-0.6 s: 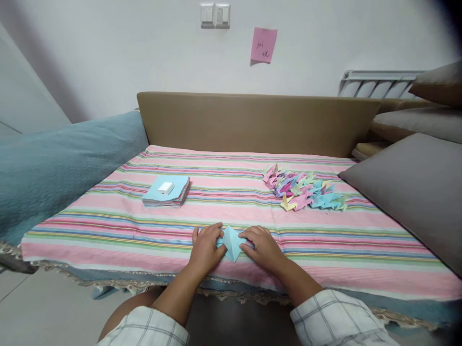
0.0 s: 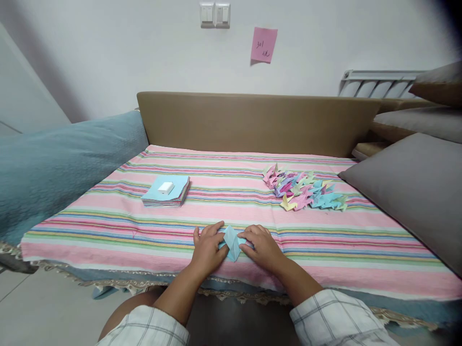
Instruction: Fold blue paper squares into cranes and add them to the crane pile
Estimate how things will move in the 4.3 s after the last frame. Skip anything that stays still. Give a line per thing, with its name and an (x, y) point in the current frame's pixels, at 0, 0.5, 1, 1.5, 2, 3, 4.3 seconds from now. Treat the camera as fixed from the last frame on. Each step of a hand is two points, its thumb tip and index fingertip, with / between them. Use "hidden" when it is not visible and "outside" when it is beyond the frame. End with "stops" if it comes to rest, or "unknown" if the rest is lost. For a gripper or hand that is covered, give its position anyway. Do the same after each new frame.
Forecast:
left hand: (225, 246)/(232, 241) (226, 244)/(232, 239) (232, 249)/(234, 237) (236, 245)/(238, 235) (240, 265)/(236, 250) (243, 262)/(240, 254) (243, 253)/(242, 245)

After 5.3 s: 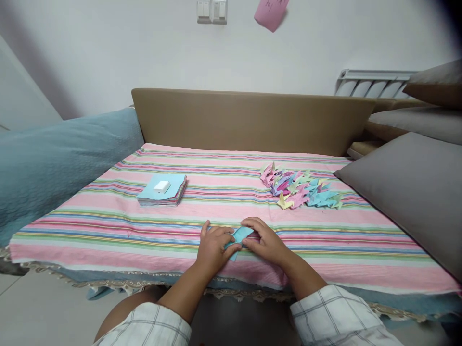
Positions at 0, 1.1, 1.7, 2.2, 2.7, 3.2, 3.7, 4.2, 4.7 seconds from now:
left hand: (240, 246)/(236, 244) (234, 246)/(227, 249) (234, 250)/(227, 251) (226, 245)/(221, 250) (218, 247)/(213, 244) (240, 274)/(247, 260) (241, 272)/(248, 252) stops
right hand: (245, 241)/(241, 225) (241, 243)/(244, 246) (242, 246)/(245, 247) (243, 246)/(246, 247) (243, 246)/(246, 247) (243, 245)/(245, 247) (251, 241)/(251, 244) (251, 243)/(251, 245) (254, 240)/(257, 243)

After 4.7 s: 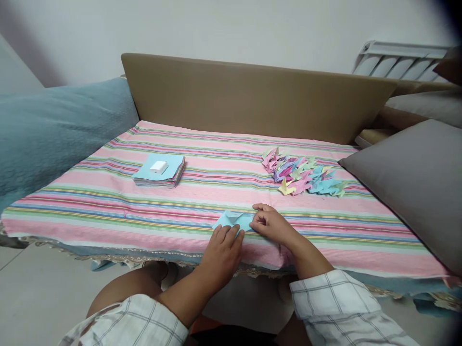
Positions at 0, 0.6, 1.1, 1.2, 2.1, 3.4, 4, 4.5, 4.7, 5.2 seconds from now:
right hand: (252, 224)/(255, 226) (248, 227)/(253, 212) (249, 224)/(252, 212) (249, 224)/(251, 213) (244, 220)/(248, 209) (245, 221)/(247, 208) (245, 221)/(246, 208) (248, 220)/(249, 210) stops

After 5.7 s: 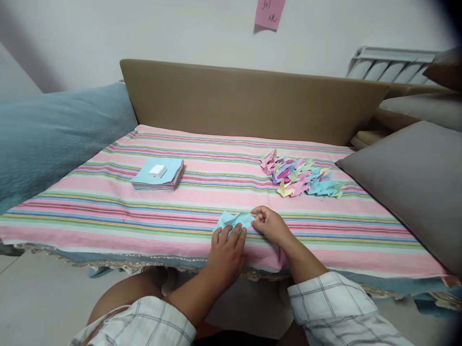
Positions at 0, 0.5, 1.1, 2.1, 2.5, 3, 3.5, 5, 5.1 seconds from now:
left hand: (243, 254)/(246, 230) (244, 256)/(247, 229) (244, 255)/(247, 229) (230, 255)/(235, 236) (225, 256)/(227, 233) (218, 255)/(217, 233) (222, 252)/(219, 241) (231, 238)/(237, 228) (235, 237)/(237, 230)
right hand: (253, 223)/(252, 214) (247, 223)/(251, 210) (256, 228)/(247, 227) (250, 238)/(236, 235) (250, 239)/(235, 234) (249, 239)/(236, 234) (249, 241)/(236, 235) (251, 228)/(242, 221) (251, 227)/(242, 221)

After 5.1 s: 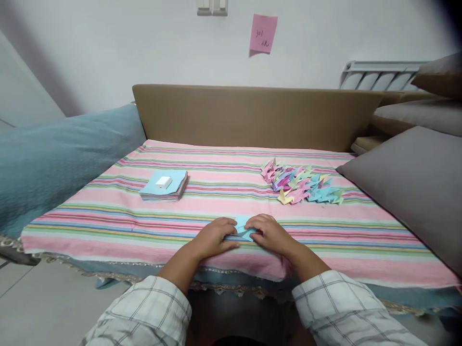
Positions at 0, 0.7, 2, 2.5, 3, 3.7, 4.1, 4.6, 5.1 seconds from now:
left hand: (236, 244)/(238, 237) (236, 235)/(232, 235) (236, 242)/(243, 239) (236, 242)/(242, 241) (237, 241)/(233, 239) (229, 232)/(228, 234) (228, 235)/(226, 237) (228, 235)/(225, 237) (223, 235)/(222, 235)
right hand: (253, 234)/(244, 228) (253, 233)/(247, 231) (252, 241)/(245, 236) (245, 236)/(244, 237) (242, 233)/(243, 235) (241, 229)/(245, 233) (240, 232)/(244, 233) (240, 232)/(242, 228) (240, 232)/(237, 228)

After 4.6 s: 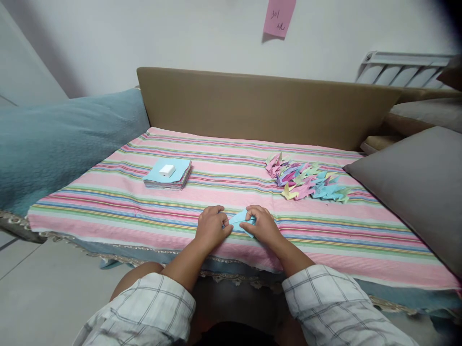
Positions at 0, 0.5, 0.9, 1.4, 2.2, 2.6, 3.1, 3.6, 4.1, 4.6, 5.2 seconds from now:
left hand: (230, 226)/(227, 228) (225, 226)/(224, 225) (224, 224)/(222, 226) (219, 225)/(220, 221) (238, 251)/(243, 230) (239, 252)/(246, 230) (239, 252)/(246, 230) (239, 252)/(246, 230) (238, 251)/(247, 228) (244, 252)/(247, 228) (245, 252)/(251, 227)

